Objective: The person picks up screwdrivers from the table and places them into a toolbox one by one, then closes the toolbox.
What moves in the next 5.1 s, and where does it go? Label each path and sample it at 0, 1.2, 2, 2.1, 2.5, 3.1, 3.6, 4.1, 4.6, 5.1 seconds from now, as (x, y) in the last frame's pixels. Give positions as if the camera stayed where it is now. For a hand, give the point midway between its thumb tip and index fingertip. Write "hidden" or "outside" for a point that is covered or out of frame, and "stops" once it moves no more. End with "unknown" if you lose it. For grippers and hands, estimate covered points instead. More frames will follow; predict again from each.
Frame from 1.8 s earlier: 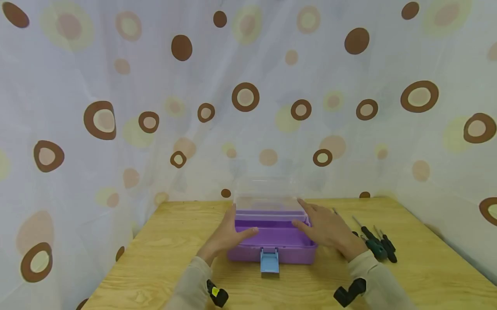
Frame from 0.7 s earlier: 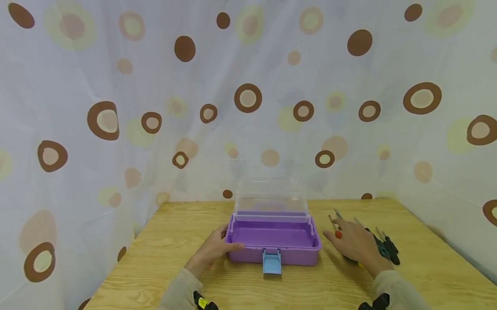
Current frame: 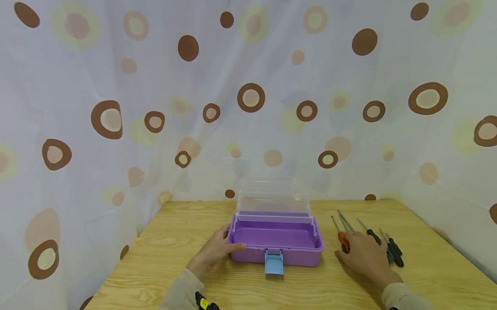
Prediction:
orange and black screwdriver: (342, 237) (342, 237) (348, 224) (349, 222) (350, 214) (346, 207) (328, 207) (306, 210) (295, 217) (288, 228)
right hand: (341, 240) (347, 242) (354, 224) (355, 222) (361, 214) (361, 208) (346, 206) (324, 206) (313, 211) (306, 218)

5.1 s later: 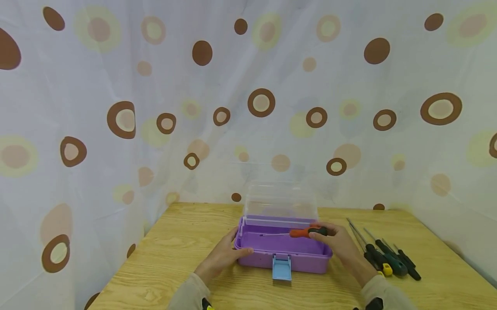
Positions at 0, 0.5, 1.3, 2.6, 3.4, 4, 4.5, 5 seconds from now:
orange and black screwdriver: (295, 233) (291, 249) stops
right hand: (313, 224) (312, 226) (322, 216) (335, 218) (352, 225) (360, 235) (363, 246) (366, 255)

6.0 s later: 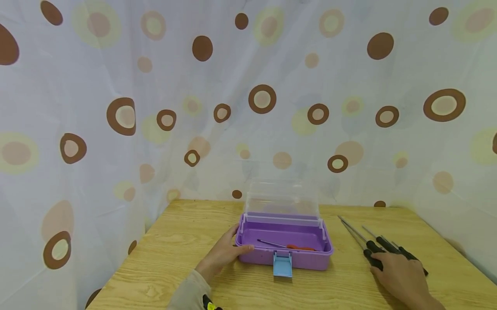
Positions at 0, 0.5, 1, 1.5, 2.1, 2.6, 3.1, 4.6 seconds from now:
slim black and yellow screwdriver: (370, 244) (370, 243) (370, 243) (371, 239) (375, 228) (371, 225) (372, 221) (330, 215)
right hand: (370, 260) (373, 254) (380, 242) (384, 237) (386, 227) (388, 224) (392, 222) (353, 209)

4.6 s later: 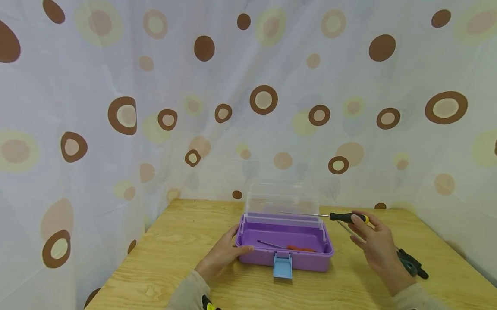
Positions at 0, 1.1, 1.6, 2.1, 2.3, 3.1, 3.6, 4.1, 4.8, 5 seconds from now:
slim black and yellow screwdriver: (331, 216) (310, 225) (307, 229) (306, 234) (304, 235) (293, 252) (293, 252) hidden hidden hidden
right hand: (354, 211) (329, 212) (325, 215) (322, 218) (321, 219) (324, 216) (324, 217) (325, 217) (349, 222) (353, 223)

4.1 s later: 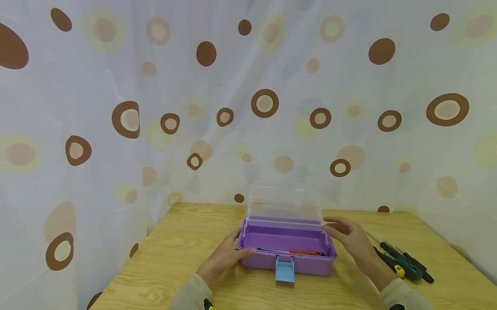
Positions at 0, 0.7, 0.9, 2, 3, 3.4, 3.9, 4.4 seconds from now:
right hand: (327, 219) (352, 225) (356, 226) (374, 230) (379, 239) (379, 246) (378, 253) (379, 252)

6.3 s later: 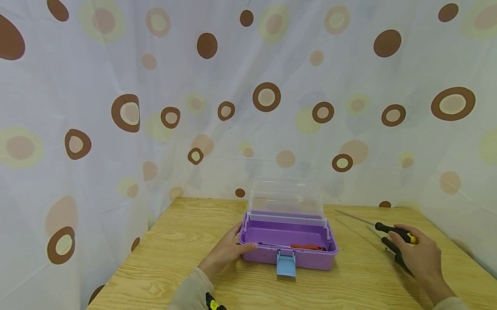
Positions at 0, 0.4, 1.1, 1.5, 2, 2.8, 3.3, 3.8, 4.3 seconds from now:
large black and yellow screwdriver: (377, 226) (379, 222) (379, 217) (371, 218) (355, 221) (325, 231) (308, 234) (300, 234) (293, 244)
right hand: (392, 226) (393, 222) (396, 218) (389, 218) (375, 220) (344, 224) (325, 224) (317, 224) (323, 221)

